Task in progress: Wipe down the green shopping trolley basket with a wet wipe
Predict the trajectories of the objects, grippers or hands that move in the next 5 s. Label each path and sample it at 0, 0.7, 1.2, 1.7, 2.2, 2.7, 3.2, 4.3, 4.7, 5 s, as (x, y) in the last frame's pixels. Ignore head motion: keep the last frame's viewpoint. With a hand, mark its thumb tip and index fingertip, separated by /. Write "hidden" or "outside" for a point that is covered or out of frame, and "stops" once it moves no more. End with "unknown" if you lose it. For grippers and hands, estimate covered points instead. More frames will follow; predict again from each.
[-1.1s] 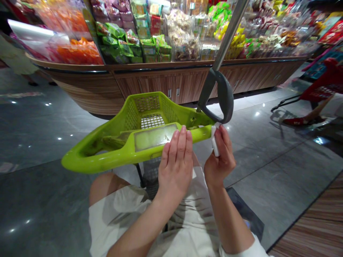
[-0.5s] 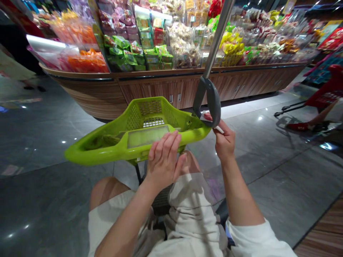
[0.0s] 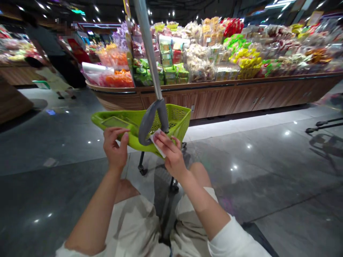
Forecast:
green shopping trolley: (153, 128) (147, 134) (145, 142) stops
white wet wipe: (159, 142) (150, 145) (133, 154) (162, 154) (177, 153) (148, 154) (136, 155) (176, 149) (141, 155) (172, 151)
left hand: (127, 133)/(129, 134) (143, 154)/(145, 138) (125, 159)/(131, 145) (125, 165)/(128, 146) (127, 166)/(127, 146) (128, 165)/(129, 147) (131, 164)/(130, 147) (133, 165)/(130, 146) stops
right hand: (170, 151)/(156, 138) (154, 149)/(143, 139) (140, 160)/(127, 147) (166, 164)/(157, 148) (180, 162)/(172, 147) (159, 163)/(148, 148) (143, 163)/(131, 149) (179, 159)/(172, 144) (150, 165)/(137, 149) (176, 162)/(168, 144)

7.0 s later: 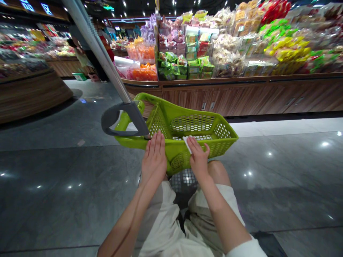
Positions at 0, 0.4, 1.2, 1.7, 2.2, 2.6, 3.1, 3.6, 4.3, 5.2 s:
white wet wipe: (188, 144) (172, 143) (168, 141) (196, 144) (192, 144) (167, 143) (198, 144) (191, 144) (182, 144) (197, 144)
right hand: (195, 156)/(187, 138) (181, 155)/(171, 138) (175, 155)/(164, 138) (198, 154)/(193, 137) (197, 156)/(189, 138) (173, 154)/(164, 138) (200, 154)/(195, 138) (197, 156)/(189, 139) (191, 157)/(181, 139) (202, 156)/(195, 139)

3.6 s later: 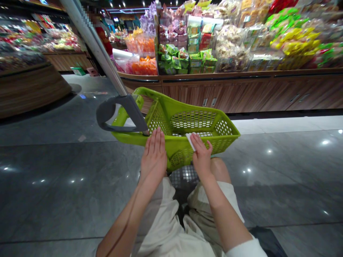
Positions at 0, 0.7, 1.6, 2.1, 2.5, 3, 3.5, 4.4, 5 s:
white wet wipe: (191, 141) (182, 141) (198, 141) (170, 140) (197, 140) (196, 141) (168, 139) (185, 140) (169, 139)
right hand: (197, 153)/(189, 136) (191, 154)/(181, 136) (202, 153)/(195, 135) (177, 152)/(166, 135) (200, 150)/(194, 134) (202, 154)/(194, 136) (174, 152)/(163, 134) (194, 152)/(184, 135) (177, 151)/(165, 134)

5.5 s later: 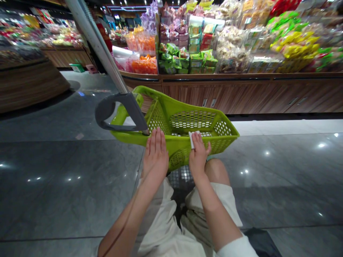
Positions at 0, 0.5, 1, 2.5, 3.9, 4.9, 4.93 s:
white wet wipe: (192, 139) (199, 140) (172, 141) (169, 139) (169, 139) (179, 139) (183, 140)
right hand: (194, 151)/(189, 132) (202, 153)/(197, 135) (182, 153)/(171, 135) (178, 152)/(167, 135) (178, 151)/(169, 133) (188, 153)/(177, 136) (192, 154)/(182, 136)

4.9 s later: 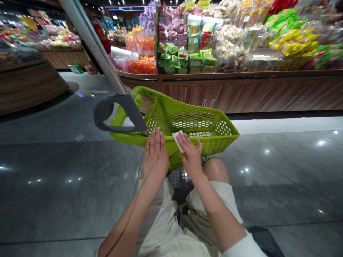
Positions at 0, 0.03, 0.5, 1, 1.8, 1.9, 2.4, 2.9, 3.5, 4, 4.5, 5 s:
green shopping trolley: (175, 128) (175, 128) (175, 128) (174, 129) (175, 128) (176, 128) (176, 128) (176, 128) (175, 128) (171, 127) (163, 125) (163, 124)
white wet wipe: (178, 140) (183, 140) (169, 139) (205, 141) (205, 140) (195, 140) (200, 141) (168, 140) (167, 138) (209, 139) (198, 139) (196, 138)
left hand: (165, 151)/(162, 132) (165, 151)/(161, 132) (164, 151)/(162, 132) (165, 151)/(162, 132) (164, 151)/(162, 132) (165, 151)/(162, 132) (164, 151)/(162, 132) (164, 151)/(162, 133) (164, 150)/(163, 132) (161, 146)/(153, 128) (187, 146)/(190, 130) (186, 147)/(189, 131)
right hand: (188, 154)/(177, 136) (192, 154)/(181, 136) (179, 151)/(169, 134) (208, 152)/(203, 135) (208, 151)/(202, 135) (197, 150)/(191, 134) (205, 152)/(197, 135) (176, 153)/(165, 136) (175, 152)/(165, 135) (213, 150)/(206, 135) (207, 149)/(199, 135) (201, 147)/(195, 133)

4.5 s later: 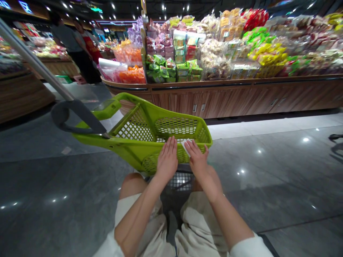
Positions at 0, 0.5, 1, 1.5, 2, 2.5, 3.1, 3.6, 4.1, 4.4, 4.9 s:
green shopping trolley: (149, 135) (149, 134) (149, 135) (150, 134) (147, 136) (143, 139) (140, 140) (143, 139) (140, 140) stops
white wet wipe: (186, 147) (184, 146) (206, 146) (207, 145) (186, 150) (207, 154) (207, 157) (178, 154) (200, 154) (175, 154) (180, 154)
left hand: (174, 156)/(177, 139) (174, 156)/(176, 140) (174, 156)/(176, 141) (175, 156)/(176, 141) (175, 159)/(175, 145) (170, 164)/(172, 148) (169, 166)/(170, 149) (171, 163)/(171, 148) stops
right hand: (195, 157)/(186, 143) (190, 155)/(183, 141) (208, 155)/(203, 141) (210, 155)/(204, 142) (192, 161)/(183, 145) (212, 165)/(206, 149) (211, 170)/(205, 152) (186, 165)/(178, 149) (201, 164)/(197, 147) (183, 166)/(173, 150) (187, 165)/(179, 149)

